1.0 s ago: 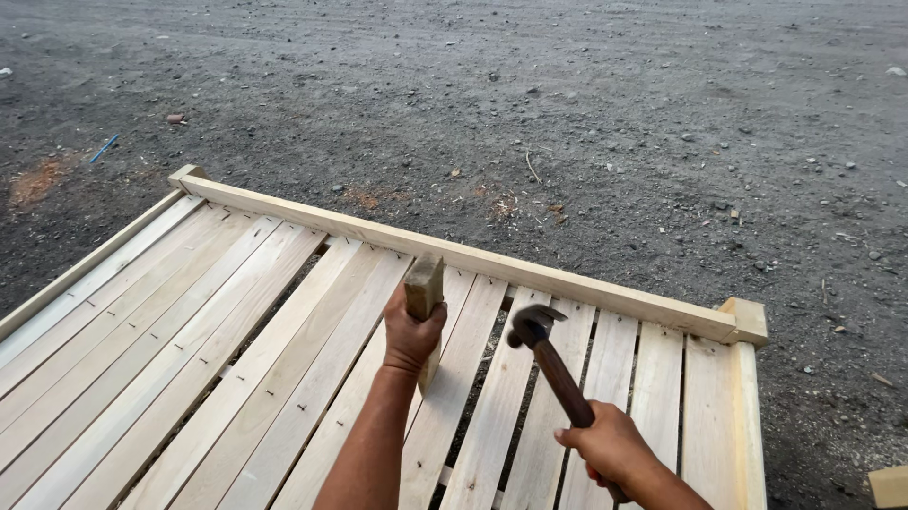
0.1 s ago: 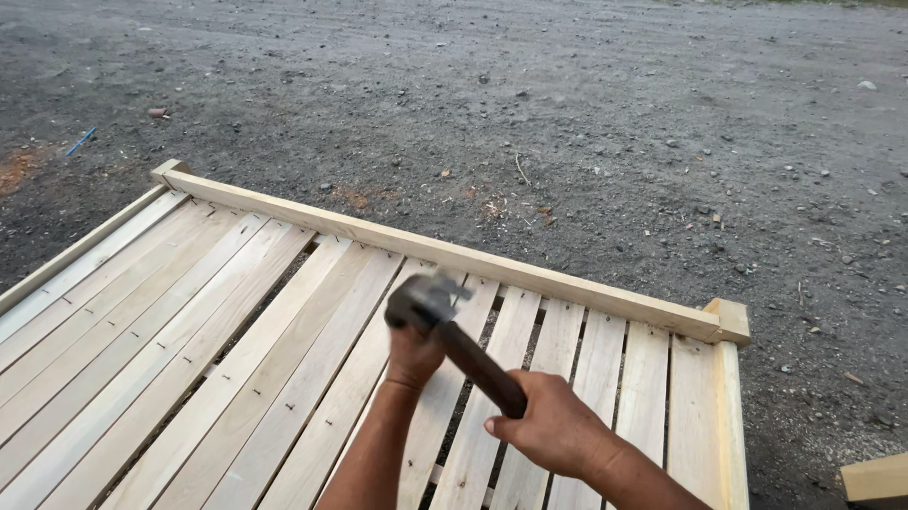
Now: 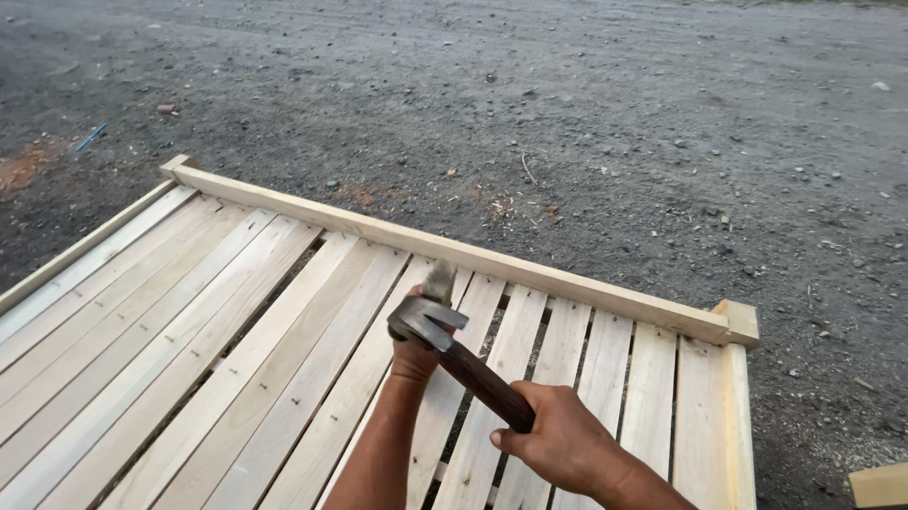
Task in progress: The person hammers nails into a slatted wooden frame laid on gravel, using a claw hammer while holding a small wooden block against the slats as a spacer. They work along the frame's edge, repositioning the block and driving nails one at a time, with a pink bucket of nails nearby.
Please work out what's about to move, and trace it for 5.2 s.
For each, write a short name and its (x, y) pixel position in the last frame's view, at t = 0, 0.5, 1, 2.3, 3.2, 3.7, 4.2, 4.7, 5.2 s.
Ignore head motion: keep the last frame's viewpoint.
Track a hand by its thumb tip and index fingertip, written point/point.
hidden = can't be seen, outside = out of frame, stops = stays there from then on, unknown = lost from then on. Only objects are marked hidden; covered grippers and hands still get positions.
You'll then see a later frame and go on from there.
claw hammer with dark wooden handle: (471, 370) (497, 326) (498, 334) (528, 394) (477, 309) (483, 302) (496, 313) (489, 341) (493, 342)
small wooden block: (433, 305) (428, 317) (426, 319) (419, 305) (413, 326) (418, 327) stops
left hand: (471, 285)/(461, 264) (452, 304)/(444, 279) (452, 303)/(442, 279) (446, 285)/(435, 265) (437, 306)/(430, 287) (441, 311)/(431, 287) (440, 307)/(430, 288) (441, 310)/(431, 289) (439, 316)/(429, 295)
right hand: (487, 435)/(505, 435) (500, 400)/(520, 401) (501, 410)/(520, 409) (547, 457)/(560, 454) (477, 389)/(496, 389) (489, 387)/(511, 389) (509, 391)/(532, 392) (504, 415)/(521, 411) (513, 417)/(537, 419)

